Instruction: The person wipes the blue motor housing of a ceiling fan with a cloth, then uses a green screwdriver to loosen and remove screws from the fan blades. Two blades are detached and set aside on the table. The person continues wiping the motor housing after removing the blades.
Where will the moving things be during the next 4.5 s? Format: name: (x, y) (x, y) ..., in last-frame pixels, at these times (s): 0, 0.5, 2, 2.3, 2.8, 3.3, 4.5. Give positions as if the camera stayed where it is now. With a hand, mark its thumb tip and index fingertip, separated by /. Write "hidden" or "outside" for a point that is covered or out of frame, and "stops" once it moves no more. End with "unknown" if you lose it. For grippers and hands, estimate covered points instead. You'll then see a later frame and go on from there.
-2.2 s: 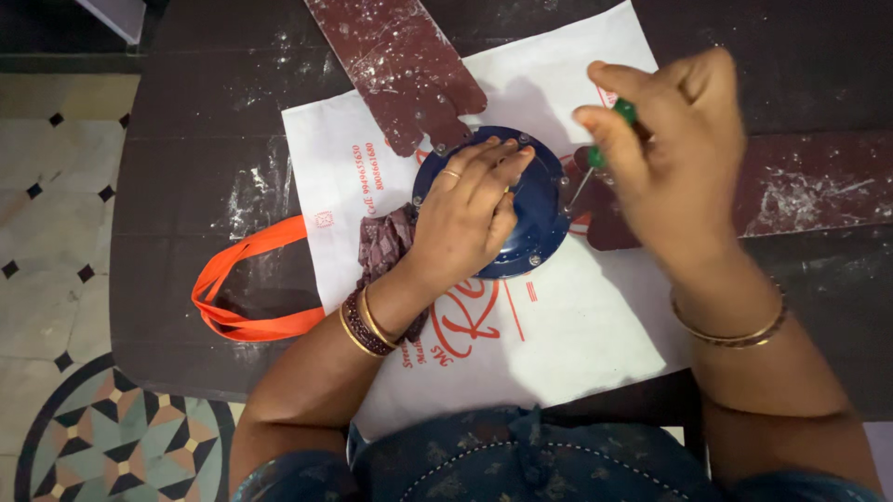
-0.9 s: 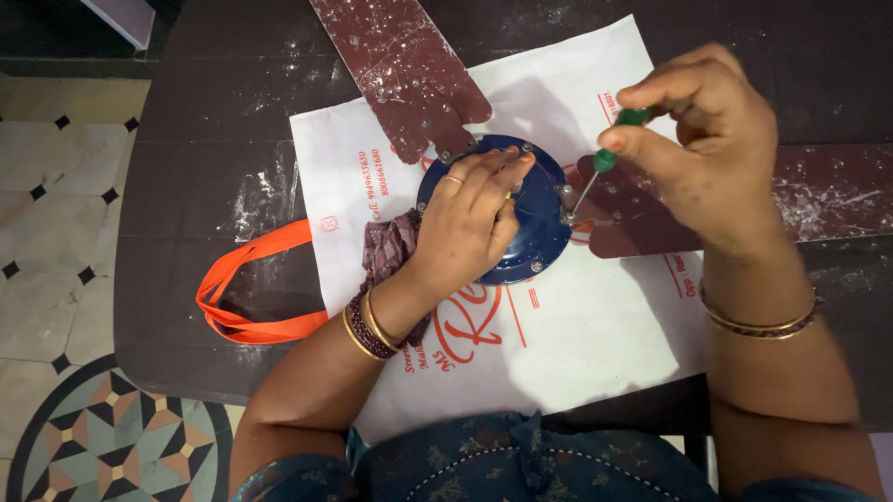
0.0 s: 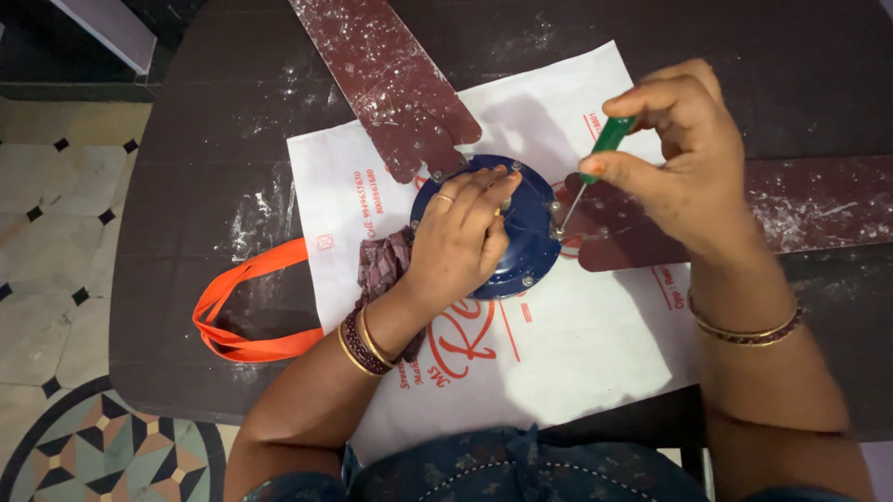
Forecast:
green-handled screwdriver: (594, 165) (602, 167) (582, 159) (583, 173) (581, 172) (575, 177) (486, 213)
small metal screw: (557, 234) (557, 234) hidden hidden hidden hidden (617, 125)
left hand: (497, 219)/(512, 175) (497, 219)/(511, 176) (585, 189)/(572, 159) (581, 195)/(575, 172) (583, 198)/(571, 176) (585, 196)/(563, 162) (507, 225)/(499, 197)
right hand: (595, 155)/(617, 113) (604, 152)/(623, 112) (596, 160)/(591, 121) (595, 172)/(591, 136) (596, 172)/(589, 125) (617, 168)/(581, 131) (622, 129)/(619, 118)

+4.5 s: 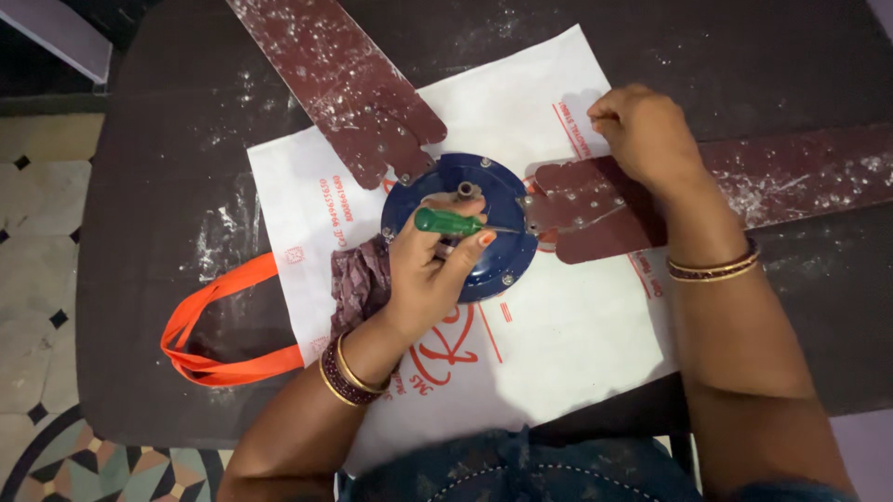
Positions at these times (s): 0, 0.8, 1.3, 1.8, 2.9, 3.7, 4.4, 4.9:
green-handled screwdriver: (463, 224) (504, 196) (554, 157) (564, 150) stops
left hand: (486, 236)/(476, 207) (526, 220)/(511, 212) (560, 176)/(552, 165) (551, 171)/(557, 142) (554, 168)/(550, 140) (556, 167)/(550, 147) (560, 167)/(545, 151) (560, 171)/(553, 155)
right hand: (599, 126)/(596, 114) (574, 208)/(580, 117) (550, 151)/(552, 104) (569, 131)/(573, 93) (547, 123)/(571, 87) (558, 125)/(563, 89) (552, 129)/(582, 95) (565, 125)/(574, 93)

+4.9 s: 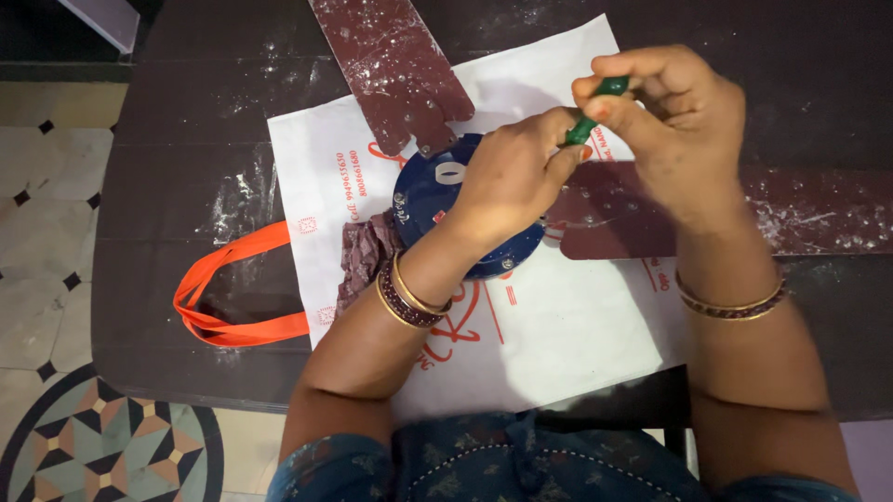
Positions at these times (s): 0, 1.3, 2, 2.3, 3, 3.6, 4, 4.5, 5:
green-handled screwdriver: (583, 127) (590, 131) (591, 121) (607, 117) (596, 120) (593, 119) (592, 121) (592, 134) (581, 141)
left hand: (579, 150)/(573, 133) (575, 166)/(567, 150) (560, 153)/(566, 116) (582, 153)/(585, 118) (576, 151)/(570, 141) (571, 151)/(568, 134) (574, 155)/(561, 131) (566, 169)/(560, 161) (569, 171)/(560, 166)
right hand: (591, 100)/(602, 68) (554, 116)/(587, 107) (571, 95)/(578, 70) (634, 59)/(627, 47) (605, 64)/(594, 57) (605, 66)/(597, 57) (604, 64)/(585, 63) (648, 43)/(628, 137) (576, 89)/(578, 89)

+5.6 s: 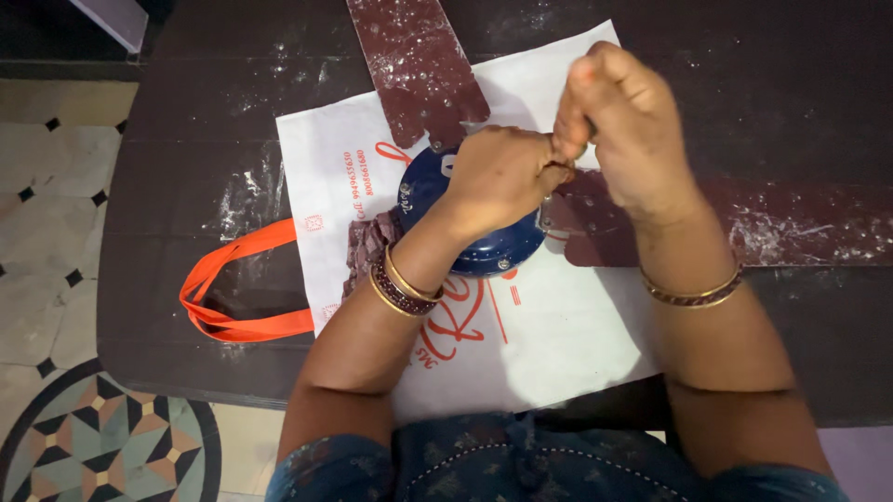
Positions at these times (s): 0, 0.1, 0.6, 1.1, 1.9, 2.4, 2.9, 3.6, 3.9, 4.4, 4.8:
green-handled screwdriver: (575, 142) (577, 143) (579, 150) (585, 161) (578, 140) (579, 130) (582, 134) (588, 133) (579, 132) (579, 134) (579, 140)
right hand: (594, 67)/(590, 111) (587, 73)/(580, 116) (568, 92)/(572, 128) (589, 104)/(570, 128) (580, 121)/(585, 66) (586, 104)/(597, 74) (593, 114)/(595, 79) (601, 109)/(605, 70) (586, 126)/(591, 79) (605, 112)/(603, 68) (604, 117)/(592, 83)

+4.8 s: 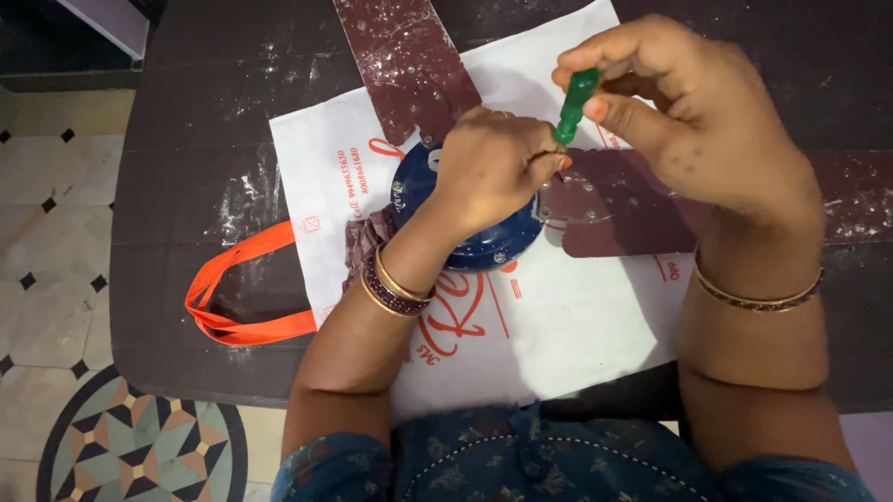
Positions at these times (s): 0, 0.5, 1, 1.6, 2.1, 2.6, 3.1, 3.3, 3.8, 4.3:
green-handled screwdriver: (568, 125) (572, 92) (555, 61) (569, 82) (566, 80) (589, 104) (603, 101) (552, 64) (587, 168) (478, 201)
dusty maroon fan blade: (820, 197) (820, 197) (773, 196) (786, 200) (767, 188) (770, 180) (743, 148) (729, 96) (705, 130) (679, 147)
left hand: (570, 161)/(548, 159) (568, 137)/(538, 142) (541, 104)/(525, 117) (555, 131)/(527, 138) (517, 145)/(520, 140) (543, 147)/(533, 140) (549, 154)/(531, 155) (553, 144)/(517, 144) (594, 244)/(552, 244) (496, 246)/(457, 258)
right hand: (590, 101)/(575, 65) (574, 113)/(585, 33) (584, 193)/(588, 138) (629, 145)/(634, 134) (578, 157)/(583, 158) (590, 147)/(587, 144) (674, 148)/(753, 109) (750, 173)/(747, 178) (694, 198)/(677, 188) (777, 183)/(761, 184)

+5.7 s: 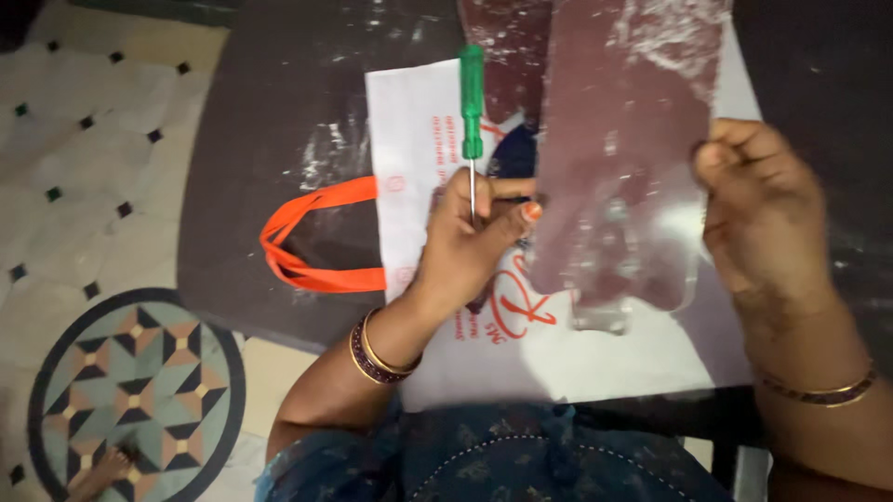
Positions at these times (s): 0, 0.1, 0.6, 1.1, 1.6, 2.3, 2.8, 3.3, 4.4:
green-handled screwdriver: (472, 137) (417, 125) (234, 155) (272, 130) (484, 136) (477, 134) (497, 157) (470, 147) (484, 151)
dusty maroon fan blade: (628, 139) (565, 142) (376, 142) (404, 109) (417, 95) stops
small metal screw: hidden hidden hidden (698, 180) (729, 132) (727, 141) stops
left hand: (519, 209)/(485, 207) (478, 202)/(453, 199) (311, 206)/(282, 203) (339, 181)/(316, 196) (532, 191)/(502, 191) (521, 186)/(495, 171) (531, 194)/(492, 209) (510, 179)/(472, 200) (508, 182)/(476, 197)
right hand: (707, 143)/(704, 127) (648, 158)/(641, 134) (751, 154)/(735, 155) (712, 185)/(709, 164) (735, 143)/(731, 126) (641, 218)/(647, 210) (745, 136)/(736, 127) (818, 129)/(801, 121) (747, 168)/(755, 162)

